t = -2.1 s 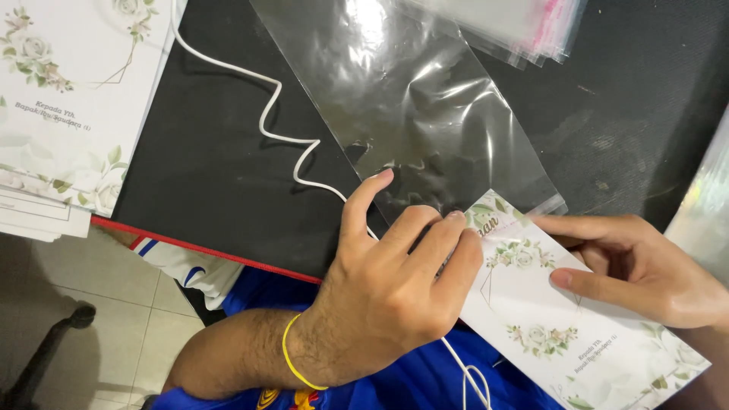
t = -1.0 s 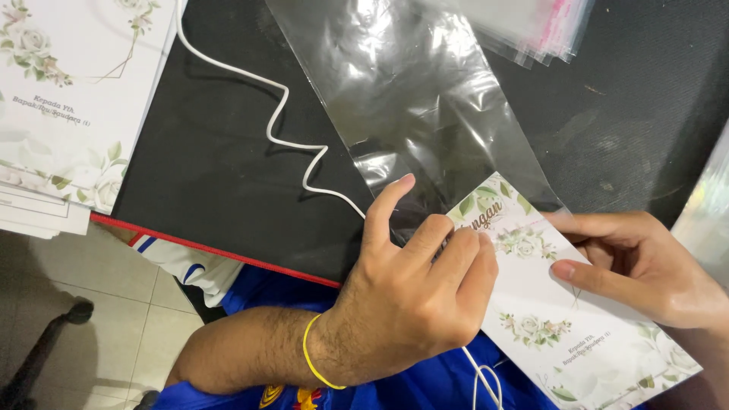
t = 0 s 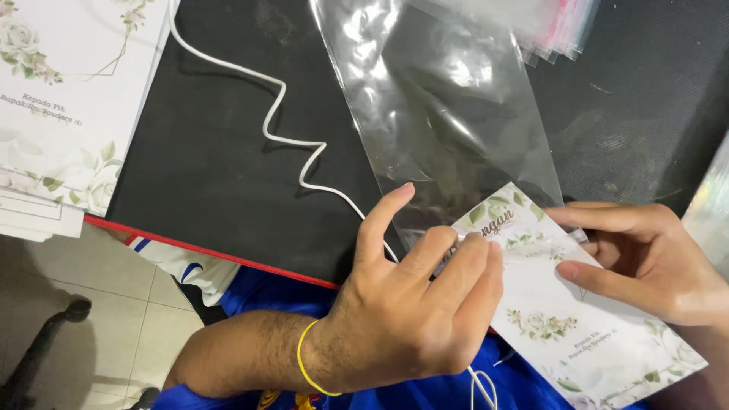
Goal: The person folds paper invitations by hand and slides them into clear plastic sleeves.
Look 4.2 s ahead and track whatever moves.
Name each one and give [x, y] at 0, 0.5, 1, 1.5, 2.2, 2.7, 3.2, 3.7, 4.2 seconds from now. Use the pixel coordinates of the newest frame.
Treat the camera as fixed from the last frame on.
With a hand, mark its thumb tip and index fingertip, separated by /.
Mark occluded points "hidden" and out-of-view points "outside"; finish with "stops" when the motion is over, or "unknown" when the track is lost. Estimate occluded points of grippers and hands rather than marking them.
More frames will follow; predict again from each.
folded floral invitation card: [560, 298] [548, 267] [504, 185] [505, 189] [512, 170] [515, 157] [466, 128] [435, 307] outside
clear plastic sleeve: [444, 120] [429, 112] [432, 100] [423, 112] [436, 91] [420, 108] [417, 114] [355, 222] [704, 307]
left hand: [484, 252]/[479, 266] [485, 246]/[485, 255] [504, 224]/[502, 235] [388, 194]/[418, 193] [464, 226]/[440, 266] [483, 229]/[471, 255] [485, 258]/[462, 293] outside unknown
right hand: [564, 274]/[542, 219] [576, 234]/[584, 200] [604, 309]/[626, 215] [577, 274]/[604, 216] [604, 227]/[641, 201] [624, 254]/[682, 214] [579, 210]/[646, 187] [547, 322]/[590, 199] outside

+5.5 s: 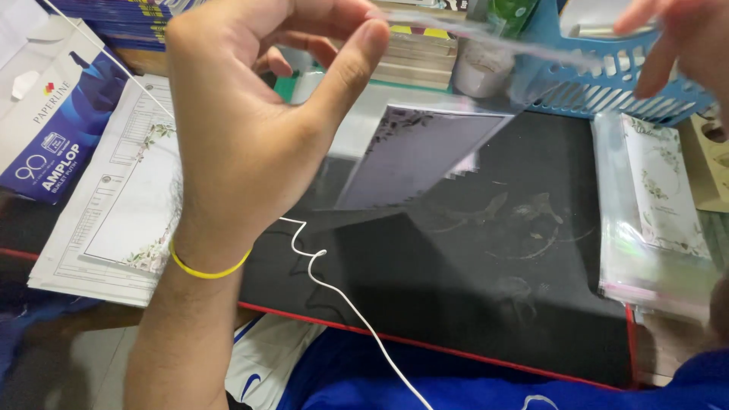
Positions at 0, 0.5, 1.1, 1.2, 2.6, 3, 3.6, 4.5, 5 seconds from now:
folded floral invitation card: [419, 154] [387, 208] outside outside [654, 180] [654, 180] [654, 180] [676, 181] [677, 183]
clear plastic sleeve: [433, 120] [393, 202] outside [721, 209] [643, 203] [643, 203] [643, 203] [673, 203] [678, 206]
stack of sleeved invitations: [655, 211] [655, 211] [655, 211] [655, 211] [655, 211] [655, 211] [655, 211] outside outside
left hand: [385, 13]/[380, 24] [549, 212]/[560, 249] [708, 245]/[694, 277] [670, 242]/outside [673, 302]/[601, 270] [518, 286]/[533, 316] [564, 250]/[568, 250] [707, 178]/[629, 191] [708, 190]/[633, 189]
right hand: [655, 79]/[629, 63] [513, 162]/[452, 211] outside outside [692, 193]/[708, 179] unknown

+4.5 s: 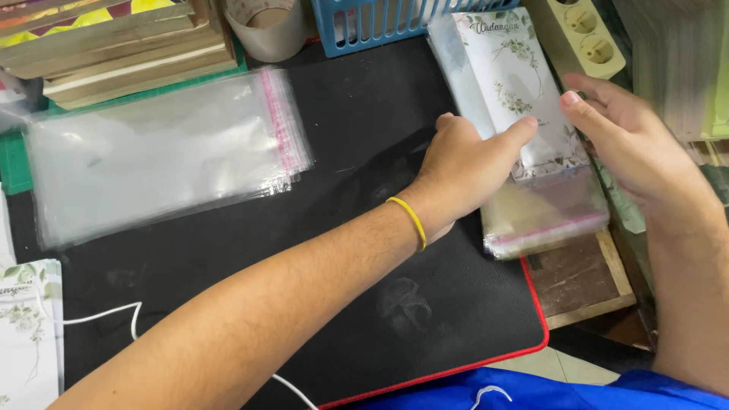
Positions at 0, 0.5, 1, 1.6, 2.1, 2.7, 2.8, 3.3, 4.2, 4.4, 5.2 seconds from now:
folded floral invitation card: [522, 93] [525, 92] [535, 94] [527, 98] [543, 104] [545, 106] [542, 109] [481, 113] [413, 125] [422, 132] [428, 128]
clear plastic sleeve: [524, 125] [531, 123] [542, 127] [534, 131] [554, 142] [546, 137] [543, 141] [487, 146] [430, 156] [436, 165] [427, 164]
stack of sleeved invitations: [522, 134] [527, 134] [535, 139] [517, 145] [543, 158] [525, 162] [520, 165] [453, 184] [392, 194] [399, 201] [396, 192]
left hand: [533, 117]/[473, 134] [543, 120]/[478, 128] [537, 128]/[482, 122] [516, 115]/[479, 127] [521, 142]/[477, 137] [510, 135]/[470, 134] [500, 135]/[455, 132] [427, 165]/[400, 162] [377, 187]/[367, 191] [371, 170]/[362, 169] [375, 154]/[356, 147]
right hand: [566, 99]/[561, 78] [564, 99]/[566, 74] [573, 109]/[578, 71] [584, 109]/[583, 75] [581, 115]/[569, 97] [580, 120]/[558, 111] [571, 126]/[550, 113] [509, 132]/[495, 100] [438, 138]/[424, 102] [441, 142]/[429, 112] [454, 144]/[455, 106]

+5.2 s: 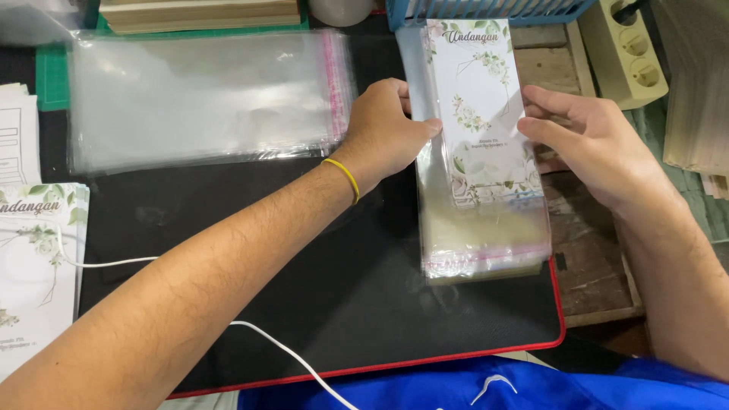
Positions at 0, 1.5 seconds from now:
stack of sleeved invitations: [478, 154] [213, 379]
left hand: [437, 125]/[419, 115] outside

